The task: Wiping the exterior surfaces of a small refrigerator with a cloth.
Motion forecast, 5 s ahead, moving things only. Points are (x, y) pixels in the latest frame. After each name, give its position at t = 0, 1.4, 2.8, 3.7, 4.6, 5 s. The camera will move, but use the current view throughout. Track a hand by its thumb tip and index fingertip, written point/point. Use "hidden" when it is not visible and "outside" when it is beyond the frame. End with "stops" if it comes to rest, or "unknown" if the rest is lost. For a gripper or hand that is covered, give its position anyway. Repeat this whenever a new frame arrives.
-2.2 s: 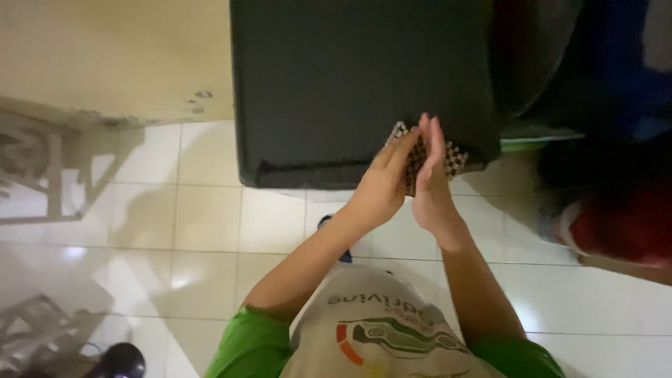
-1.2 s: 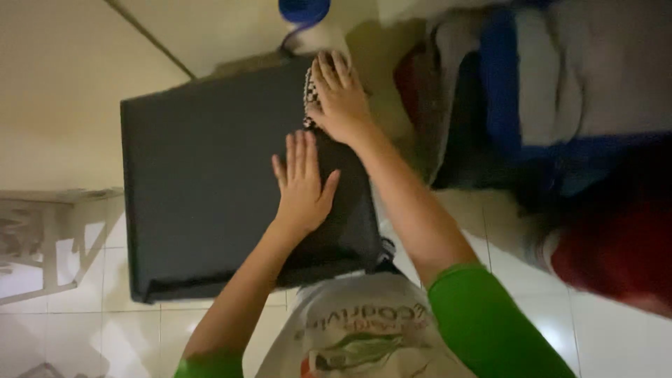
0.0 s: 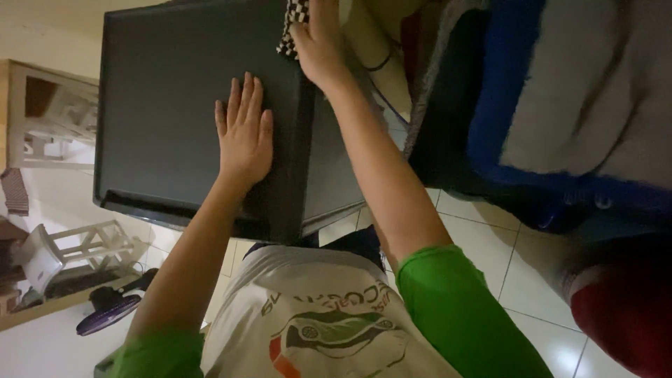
black-and-white checkered cloth: (298, 25) (326, 18) (195, 49) (228, 58) (244, 154) (394, 158)
left hand: (264, 113)/(254, 81) (217, 171)/(224, 148) (171, 115)/(186, 101) (193, 155)/(212, 132) (170, 170)/(182, 138) (226, 167)/(217, 135)
right hand: (295, 26)/outside (291, 23)/outside (188, 70)/(187, 44) (216, 63)/(228, 52) (256, 177)/(220, 159) (389, 167)/(397, 140)

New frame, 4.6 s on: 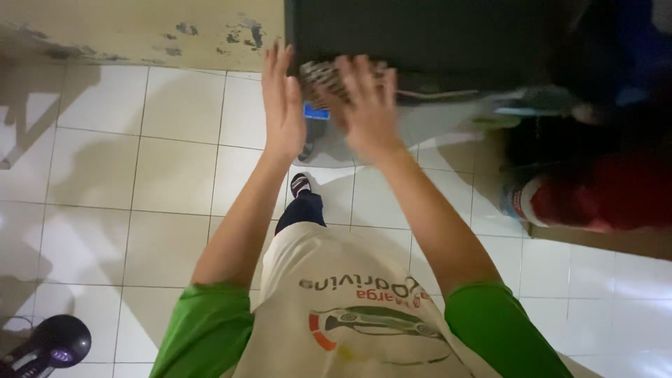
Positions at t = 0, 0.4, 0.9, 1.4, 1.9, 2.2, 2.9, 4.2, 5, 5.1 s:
black-and-white checkered cloth: (342, 82) (494, 80) (354, 86) (510, 74) (318, 84) (336, 78) (345, 18) (382, 7) (341, 139) (332, 129)
left hand: (291, 86)/(291, 52) (345, 88)/(328, 53) (307, 88)/(309, 50) (314, 88)/(312, 49) (282, 97)/(298, 61) (332, 85)/(317, 54) (346, 31)/(336, 7) (375, 1)/outside (344, 147)/(334, 111) (334, 133)/(326, 108)
right hand: (342, 114)/(318, 87) (483, 91)/(504, 60) (337, 108)/(338, 72) (498, 74)/(516, 50) (320, 81)/(322, 50) (323, 54)/(327, 31) (342, 29)/outside (355, 19)/outside (361, 10)/outside (361, 11)/outside

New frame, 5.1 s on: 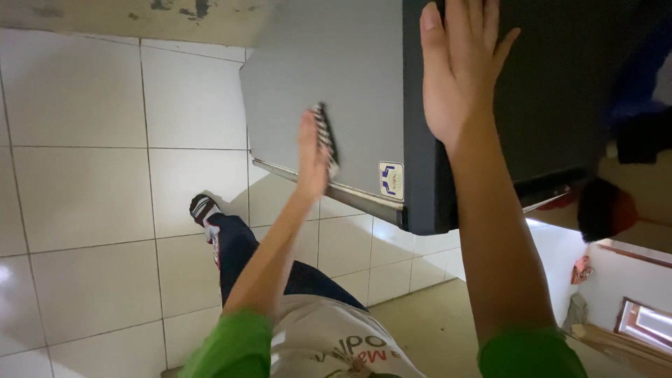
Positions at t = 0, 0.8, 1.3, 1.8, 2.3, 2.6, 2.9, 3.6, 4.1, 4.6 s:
black-and-white checkered cloth: (326, 142) (379, 156) outside (338, 98) (296, 59) (305, 100) outside (406, 95) (406, 83) (486, 97)
left hand: (329, 147)/(315, 115) (385, 175)/(383, 108) (340, 1)/outside (342, 110)/(328, 65) (294, 54)/(281, 38) (305, 99)/(293, 76) outside (410, 106)/(383, 40) (439, 109)/(425, 55) (496, 127)/(519, 80)
right hand: (428, 27)/outside (422, 15)/outside (415, 12)/outside (412, 11)/outside (402, 7)/outside outside (435, 7)/outside (528, 2)/outside (561, 36)/(521, 28) (579, 48)/(535, 32)

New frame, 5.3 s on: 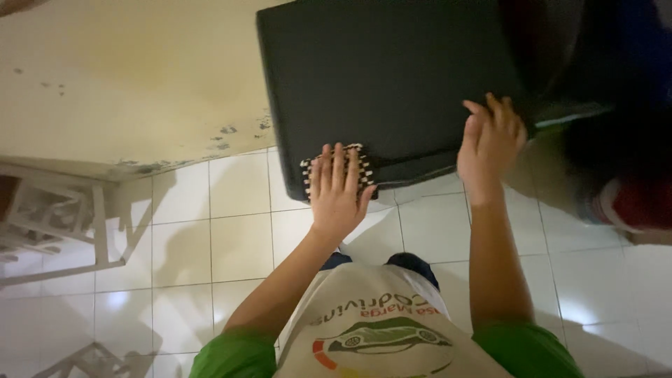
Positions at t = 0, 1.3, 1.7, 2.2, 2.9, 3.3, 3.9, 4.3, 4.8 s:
black-and-white checkered cloth: (338, 172) (272, 179) (269, 106) (292, 36) (401, 18) (406, 61) (409, 108) (406, 82) (400, 14)
left hand: (372, 185)/(352, 151) (293, 170)/(261, 145) (274, 98)/(246, 65) (309, 28)/outside (422, 9)/outside (425, 58)/(413, 18) (426, 111)/(409, 76) (428, 81)/(410, 44) (418, 9)/outside
right hand: (469, 118)/(468, 104) (417, 137)/(422, 117) (433, 141)/(453, 116) (434, 151)/(450, 123) (422, 129)/(434, 99) (439, 131)/(451, 99) (453, 86)/(430, 78) (438, 94)/(437, 74) (408, 72)/(439, 24)

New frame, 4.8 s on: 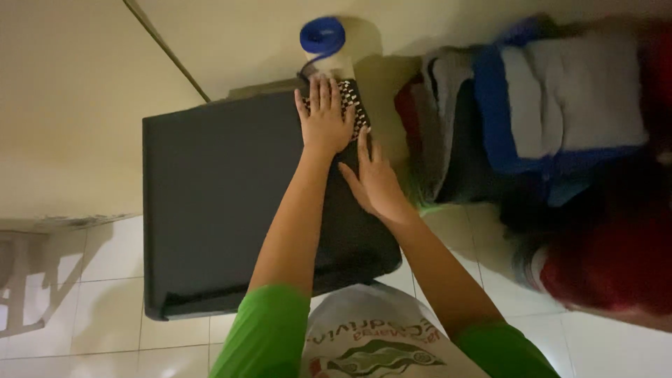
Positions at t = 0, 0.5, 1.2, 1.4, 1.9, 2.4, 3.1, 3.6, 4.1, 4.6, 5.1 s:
black-and-white checkered cloth: (336, 109) (326, 150) (307, 181) (295, 146) (290, 115) (296, 188) (277, 160) (271, 119) (284, 207) (266, 169) (257, 103)
left hand: (351, 106)/(331, 76) (341, 145)/(325, 114) (327, 177)/(304, 144) (317, 139)/(293, 108) (309, 110)/(284, 80) (318, 187)/(295, 153) (296, 156)/(272, 124) (286, 115)/(262, 87) (305, 209)/(284, 172) (287, 168)/(267, 136) (272, 97)/(247, 70)
right hand: (341, 165)/(365, 125) (360, 133)/(368, 112) (332, 155)/(333, 131) (321, 167)/(324, 137) (322, 170)/(321, 138) (330, 144)/(335, 106) (314, 181)/(309, 152) (308, 200)/(301, 170) (334, 170)/(330, 139) (322, 164)/(327, 132) (307, 192)/(316, 155)

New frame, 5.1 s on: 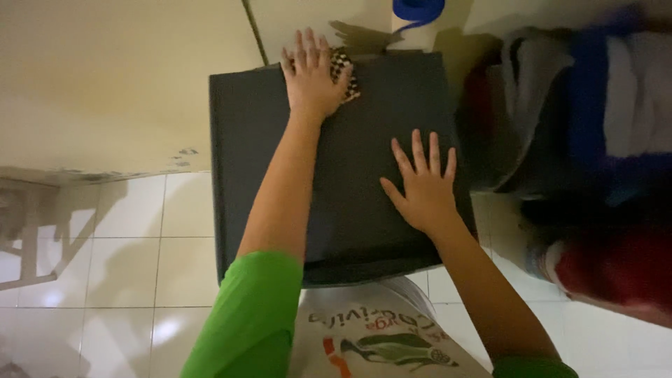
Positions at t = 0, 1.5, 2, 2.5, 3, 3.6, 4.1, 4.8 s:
black-and-white checkered cloth: (327, 76) (293, 98) (302, 105) (319, 215) (298, 183) (271, 96) (353, 86) (434, 72)
left hand: (347, 69)/(320, 36) (316, 97)/(289, 62) (325, 104)/(300, 69) (343, 221)/(329, 181) (321, 186)/(300, 146) (294, 91)/(266, 56) (374, 80)/(352, 56) (452, 77)/(444, 47)
right hand: (382, 181)/(396, 140) (406, 181)/(417, 147) (408, 181)/(418, 146) (417, 145)/(426, 118) (402, 172)/(424, 137) (396, 223)/(407, 185) (447, 199)/(473, 182) (421, 180)/(458, 156)

